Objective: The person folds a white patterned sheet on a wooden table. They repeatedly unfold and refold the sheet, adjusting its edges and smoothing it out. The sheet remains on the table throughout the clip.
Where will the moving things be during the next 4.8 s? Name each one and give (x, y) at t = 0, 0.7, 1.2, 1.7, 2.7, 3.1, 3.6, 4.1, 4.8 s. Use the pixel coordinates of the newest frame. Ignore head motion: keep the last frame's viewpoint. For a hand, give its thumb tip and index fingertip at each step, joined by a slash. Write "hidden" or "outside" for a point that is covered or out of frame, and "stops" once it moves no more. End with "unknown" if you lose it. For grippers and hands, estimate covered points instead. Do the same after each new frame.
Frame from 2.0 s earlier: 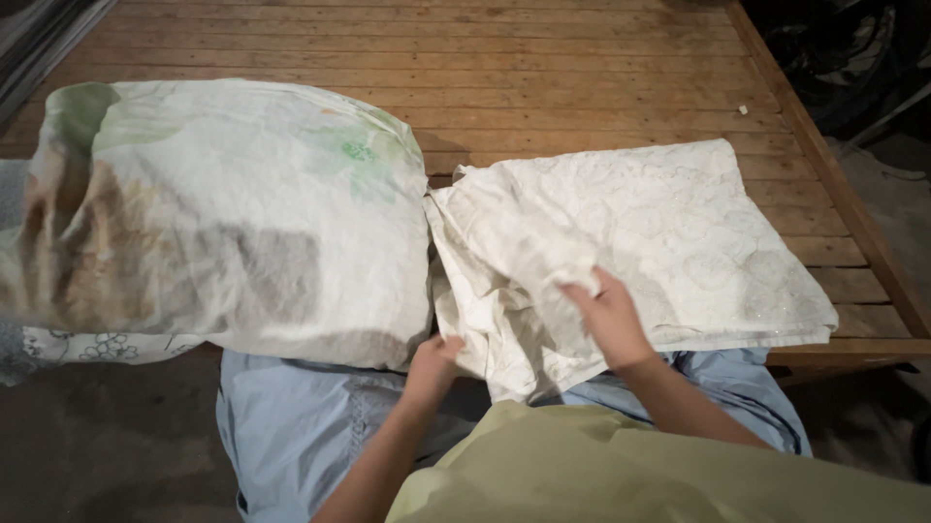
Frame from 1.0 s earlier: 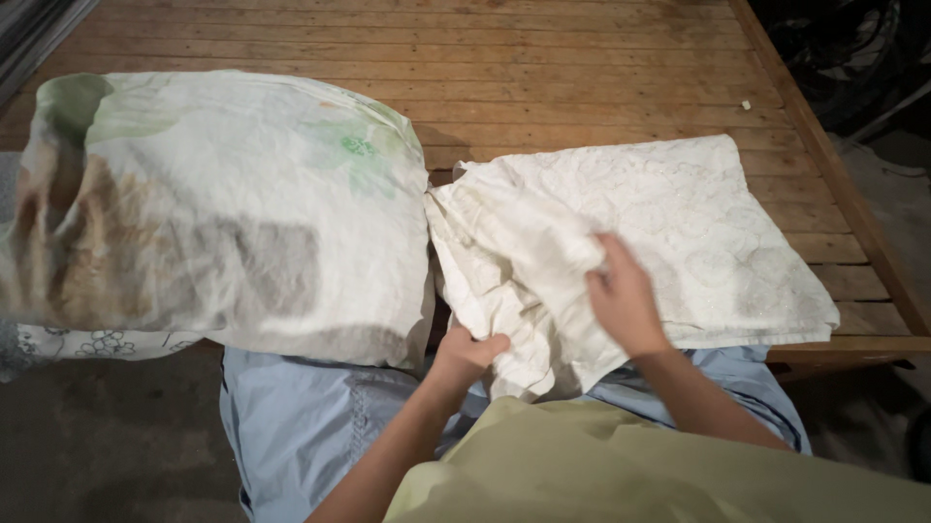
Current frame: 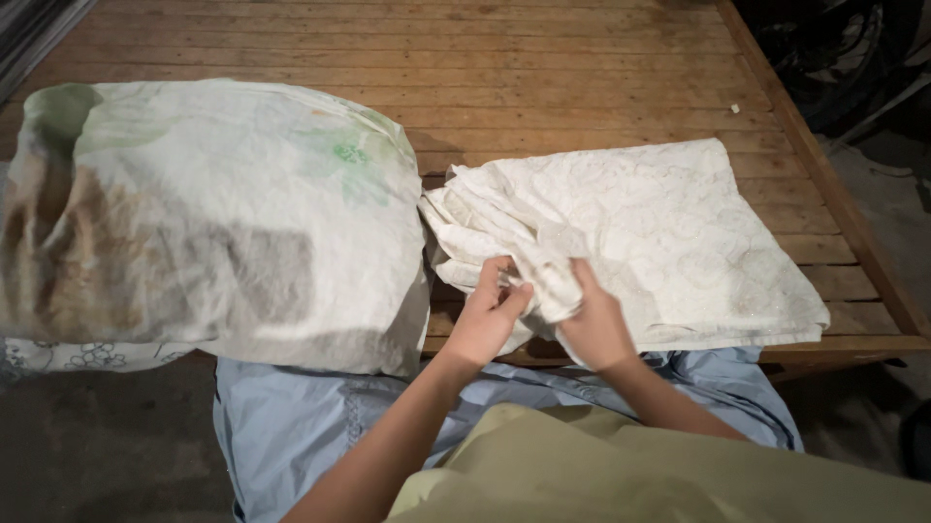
left hand: (532, 287)/(522, 264) (469, 267)/(461, 246) (461, 174)/(492, 171) (482, 192)/(494, 201) (461, 199)/(454, 210) (487, 224)/(455, 220) (470, 249)/(458, 255) (493, 205)/(481, 171) (468, 266)/(449, 272)
right hand: (540, 308)/(562, 265) (653, 258)/(649, 223) (636, 264)/(631, 235) (541, 327)/(536, 289) (614, 319)/(614, 305) (589, 303)/(587, 275) (615, 288)/(604, 279) (625, 330)/(614, 281) (745, 303)/(805, 308)

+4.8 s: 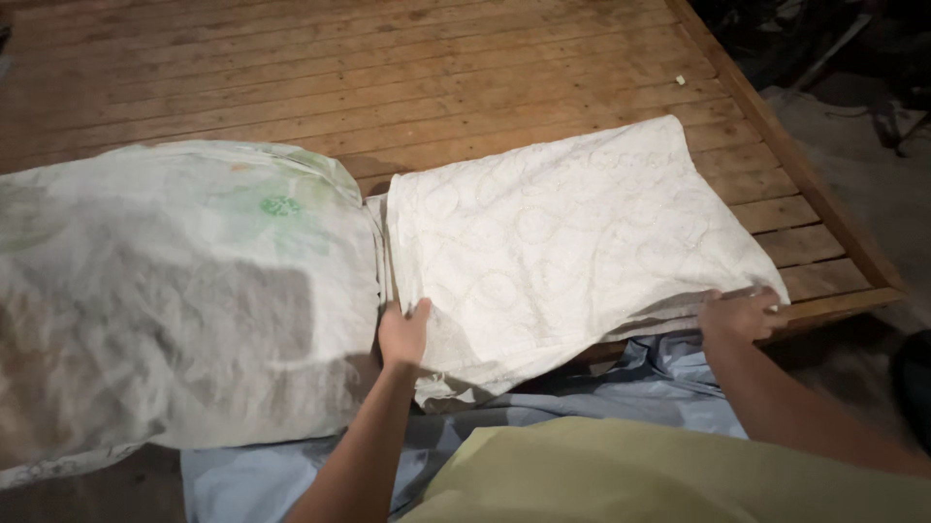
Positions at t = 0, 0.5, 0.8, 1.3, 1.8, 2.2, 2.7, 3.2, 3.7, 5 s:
white patterned sheet: (564, 250) (567, 254) (582, 252) (583, 249) (578, 256) (582, 252) (572, 250) (572, 246) (572, 249) (601, 263)
left hand: (427, 301)/(409, 309) (421, 304)/(407, 322) (411, 308)/(408, 315) (432, 345)/(423, 358) (437, 344)/(423, 295) (494, 347)/(470, 297) (487, 252)/(468, 219) (439, 234)/(405, 212) (439, 298)/(386, 281) (449, 265)/(484, 254)
right hand: (712, 294)/(771, 292) (727, 269)/(730, 276) (776, 243)/(782, 247) (792, 267)/(811, 273) (648, 289)/(677, 259) (594, 336)/(596, 300) (633, 236)/(648, 211) (650, 256)/(684, 235) (658, 268)/(680, 247) (532, 277)/(529, 248)

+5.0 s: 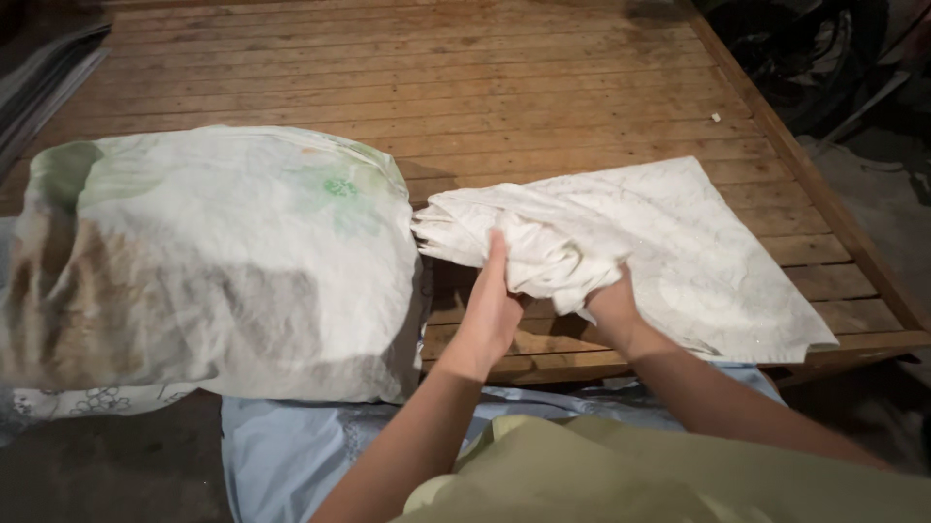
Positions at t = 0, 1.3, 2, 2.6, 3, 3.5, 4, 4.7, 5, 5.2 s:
white patterned sheet: (633, 254) (627, 149) (639, 135) (617, 255) (619, 257) (615, 257) (618, 264) stops
left hand: (495, 241)/(524, 239) (477, 323)/(527, 319) (479, 132)/(440, 88) (477, 304)/(469, 314) (479, 331)/(477, 332) (484, 288)/(484, 278) (475, 343)/(457, 320) (513, 375)/(532, 360) (507, 360)/(505, 353) (470, 326)/(444, 324)
right hand: (566, 265)/(565, 240) (693, 155)/(667, 133) (800, 121)/(771, 102) (704, 305)/(699, 311) (694, 329)/(719, 324) (548, 323)/(564, 287) (563, 212)/(559, 198) (577, 194)/(570, 191) stops

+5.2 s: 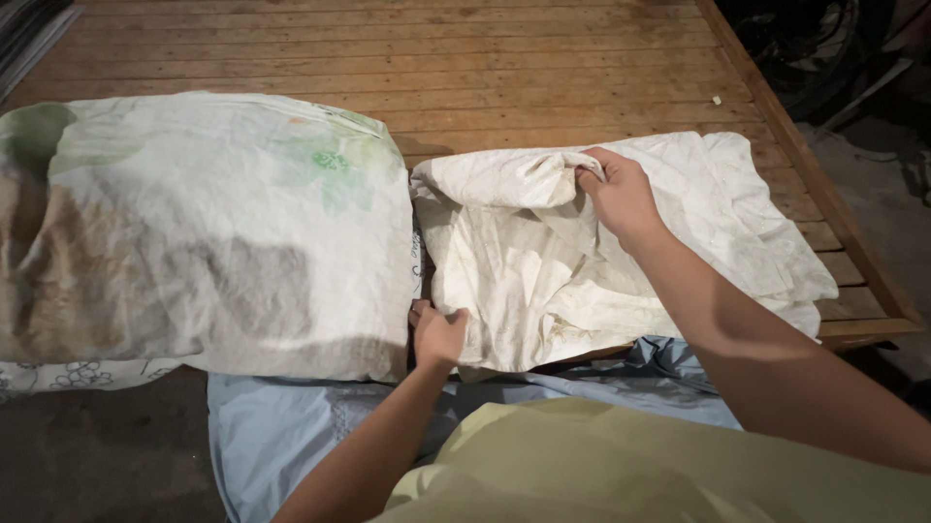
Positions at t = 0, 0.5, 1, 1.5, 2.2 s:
left hand: (466, 305)/(439, 303) (449, 311)/(437, 312) (431, 242)/(403, 245) (463, 307)/(433, 294) (470, 248)/(467, 215)
right hand: (576, 172)/(566, 166) (593, 171)/(581, 168) (573, 200)/(561, 200) (561, 207)/(549, 203) (573, 339)/(561, 322)

